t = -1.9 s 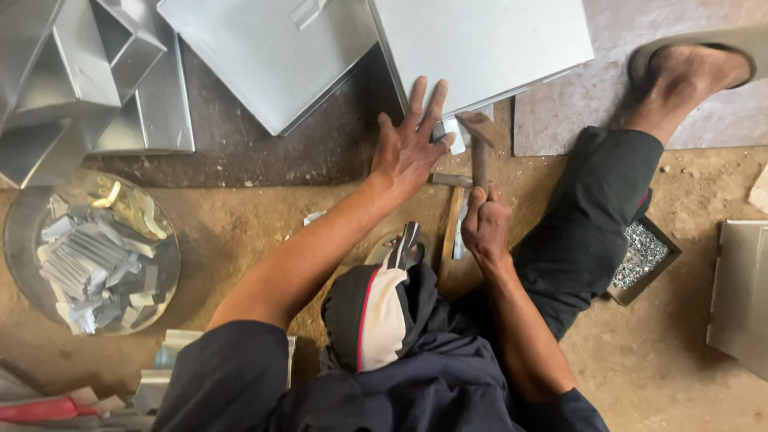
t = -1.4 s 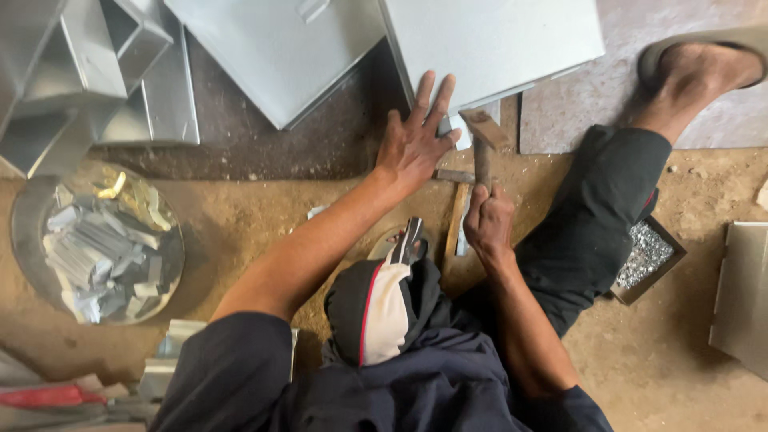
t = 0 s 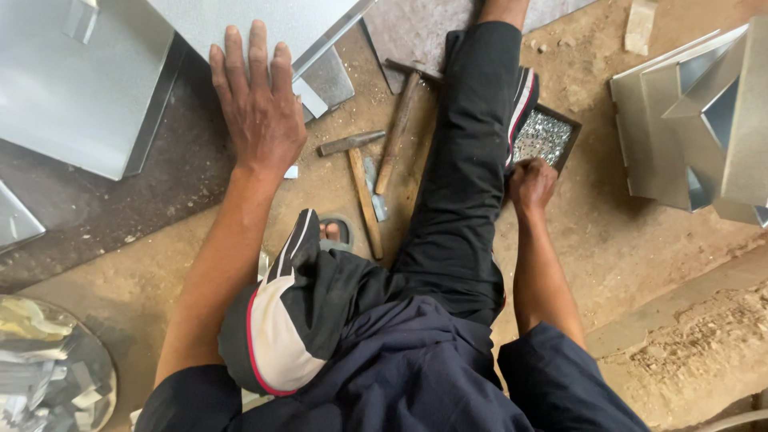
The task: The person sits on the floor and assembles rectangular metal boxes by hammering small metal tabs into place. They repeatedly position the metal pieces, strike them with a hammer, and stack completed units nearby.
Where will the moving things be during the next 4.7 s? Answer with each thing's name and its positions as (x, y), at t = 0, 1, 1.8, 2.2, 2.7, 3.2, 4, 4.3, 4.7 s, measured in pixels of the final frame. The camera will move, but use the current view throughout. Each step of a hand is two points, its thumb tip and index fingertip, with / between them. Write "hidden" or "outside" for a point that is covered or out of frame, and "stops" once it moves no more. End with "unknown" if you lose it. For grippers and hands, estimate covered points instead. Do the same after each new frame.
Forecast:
light-handled hammer: (362, 192) (362, 192) (362, 192) (362, 192) (367, 167) (371, 129) (367, 120) (409, 136) (369, 176)
lidded metal box: (264, 18) (199, 0) outside outside outside (205, 16) (195, 0) (206, 2) outside
left hand: (285, 89)/(282, 51) (324, 109)/(288, 29) (329, 97)/(288, 19) (328, 103)/(288, 20) (280, 91)/(304, 83) (301, 86)/(305, 77) (298, 89)/(306, 80) (298, 88)/(308, 74) (315, 80)/(319, 77)
right hand: (519, 157)/(521, 159) (502, 126)/(501, 120) (311, 80)/(312, 70) (320, 107)/(323, 93) (362, 183)/(367, 179) (387, 156)/(398, 181) (389, 150)/(387, 188) (395, 162)/(386, 174) (367, 181)/(373, 209)

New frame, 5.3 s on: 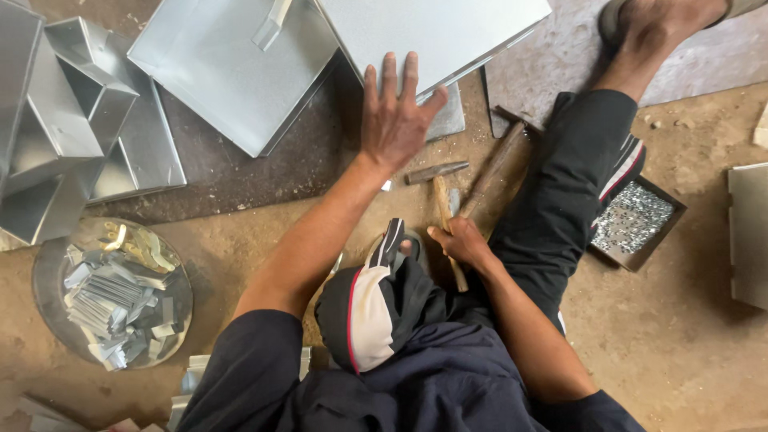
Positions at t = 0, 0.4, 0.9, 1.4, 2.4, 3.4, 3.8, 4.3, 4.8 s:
lidded metal box: (430, 34) (404, 33) (404, 33) (404, 33) (404, 33) outside outside outside outside
small metal tab: hidden (378, 169) (393, 176) (424, 219) (431, 212) (489, 167) (497, 93) (497, 95) (491, 91)
left hand: (427, 97)/(438, 91) (369, 132)/(366, 119) (392, 180)/(386, 170) (424, 209)/(432, 203) (438, 214)/(431, 200) (362, 72)/(320, 54) (365, 85)/(318, 66) (365, 86)/(321, 62) (364, 86)/(321, 60)
right hand: (423, 225)/(442, 242) (427, 221)/(440, 223) (432, 212)/(439, 191) (434, 213)/(423, 222) (436, 226)/(437, 218) (486, 167)/(498, 157) (495, 92)/(514, 86) (495, 91)/(514, 88) (477, 97)/(504, 79)

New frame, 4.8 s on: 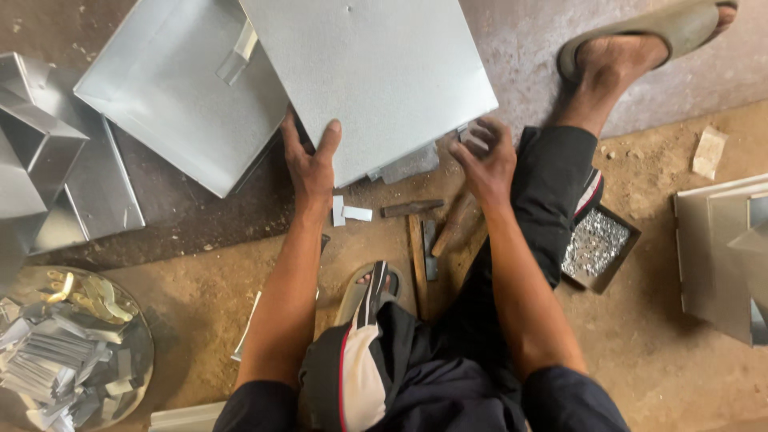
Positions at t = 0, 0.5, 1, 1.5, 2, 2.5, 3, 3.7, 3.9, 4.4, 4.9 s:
dark-handled hammer: (455, 216) (455, 216) (455, 216) (455, 216) (467, 206) (472, 216) (432, 193) (427, 193) (432, 189) (485, 188) (477, 199)
lidded metal box: (370, 72) (382, 75) (381, 78) (316, 108) (314, 112) (321, 119) (320, 124) (324, 127) (320, 124) (320, 122) (364, 137)
small metal tab: (463, 132) (452, 149) (456, 149) (409, 155) (414, 160) stops
left hand: (339, 129)/(292, 99) (338, 127)/(293, 100) (338, 127)/(291, 99) (284, 132)/(239, 98) (396, 159)/(420, 119) (394, 169)/(411, 163) (401, 172)/(399, 171) (411, 170)/(404, 162) (407, 169)/(405, 159) (402, 170)/(399, 174) (371, 168)/(418, 146)
right hand: (450, 137)/(474, 119) (450, 123)/(461, 122) (447, 128)/(449, 141) (403, 146)/(419, 159) (443, 197)/(467, 205) (451, 224)/(458, 236) (440, 203)/(445, 222) (437, 203)/(443, 223) (440, 204)/(443, 220) (479, 182)/(463, 211) (581, 253)/(590, 247)

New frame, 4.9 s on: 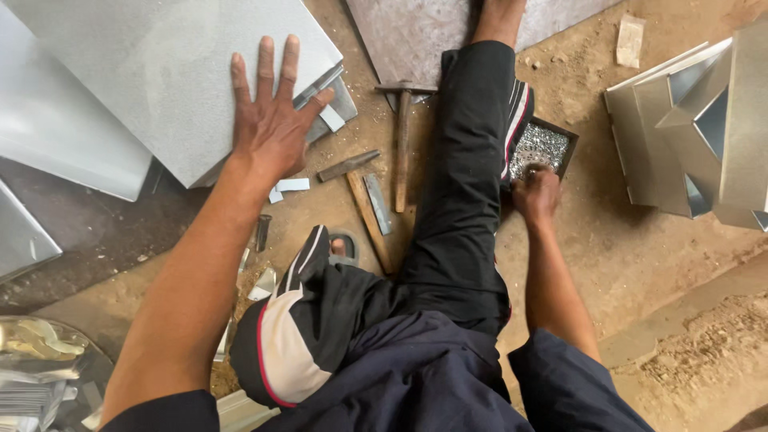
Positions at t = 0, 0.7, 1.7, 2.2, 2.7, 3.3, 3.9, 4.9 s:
light-handled hammer: (366, 210) (366, 210) (366, 210) (366, 210) (359, 198) (383, 151) (375, 147) (375, 190)
lidded metal box: (186, 66) (196, 58) (193, 53) (200, 56) (193, 52) (209, 67) (218, 77) (192, 46)
left hand: (285, 129)/(329, 94) (293, 118)/(331, 91) (329, 94)/(329, 99) (330, 97)/(329, 100) (290, 106)/(322, 97) (320, 96)/(321, 101) (320, 92)/(315, 105) (329, 118)/(329, 58)
right hand: (524, 170)/(531, 162) (542, 155)/(540, 149) (338, 119)/(338, 112) (327, 101)/(327, 91) (355, 214)/(363, 207) (390, 170)/(395, 190) (376, 172)/(387, 191) (362, 169)/(386, 147)

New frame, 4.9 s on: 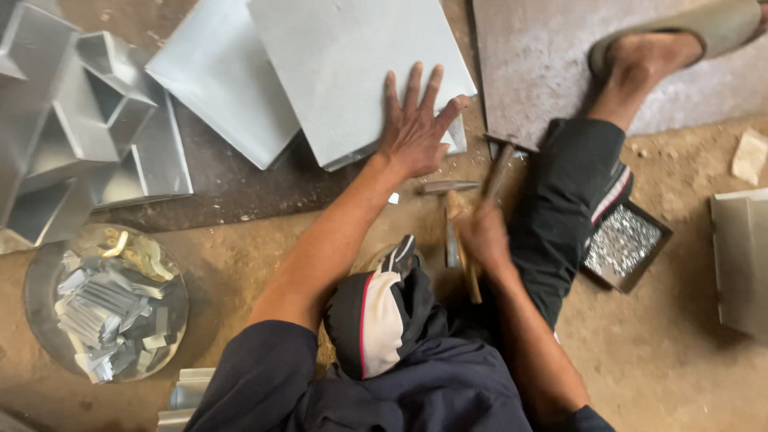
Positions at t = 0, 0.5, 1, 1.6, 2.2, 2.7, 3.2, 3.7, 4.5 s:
lidded metal box: (362, 70) (362, 52) (378, 56) outside (9, 98) outside hidden hidden hidden
open square metal tray: (230, 82) (230, 82) (230, 82) (230, 82) (230, 82) (230, 82) (251, 56) (380, 25) (415, 53)
left hand: (442, 152)/(461, 103) (321, 80)/(253, 56) (346, 145)/(304, 94) (352, 147)/(279, 97) unknown
right hand: (454, 203)/(481, 191) (453, 78)/(454, 88) (468, 122)/(469, 104) (481, 194)/(474, 193) (480, 191)/(473, 190) (487, 202)/(479, 200) (525, 254)/(519, 249) (500, 231)/(496, 227) (614, 243)/(619, 239)

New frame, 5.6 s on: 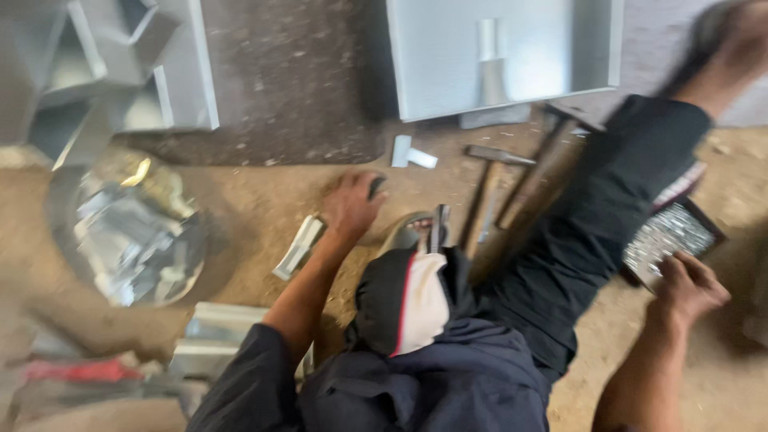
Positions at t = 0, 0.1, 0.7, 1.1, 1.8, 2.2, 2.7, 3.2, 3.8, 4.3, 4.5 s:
light-handled hammer: (486, 194) (486, 194) (486, 194) (486, 194) (486, 194) (486, 194) (489, 196) (549, 187) (549, 125) stops
open square metal tray: (504, 42) (504, 42) outside (494, 17) (494, 30) stops
dark steel punch: (376, 186) (376, 184) (453, 126) (462, 155) (466, 161) (468, 160) (464, 37) (498, 69) (490, 78) stops
left hand: (382, 195)/(373, 177) (385, 199)/(369, 181) (475, 107)/(471, 97) (456, 135)/(467, 127) (481, 144)/(473, 140) (478, 149)/(477, 140) (498, 52)/(488, 51) (496, 85)/(510, 71) (496, 86)/(503, 80) stops
right hand: (672, 253)/(681, 244) (682, 247)/(690, 239) (489, 160)/(488, 155) (488, 164)/(490, 157) (532, 139)/(543, 113) (546, 121)/(539, 109) (465, 202)/(481, 198) (531, 228)/(536, 242) (552, 179)/(553, 203) (546, 173)/(551, 200) (550, 168)/(552, 198)

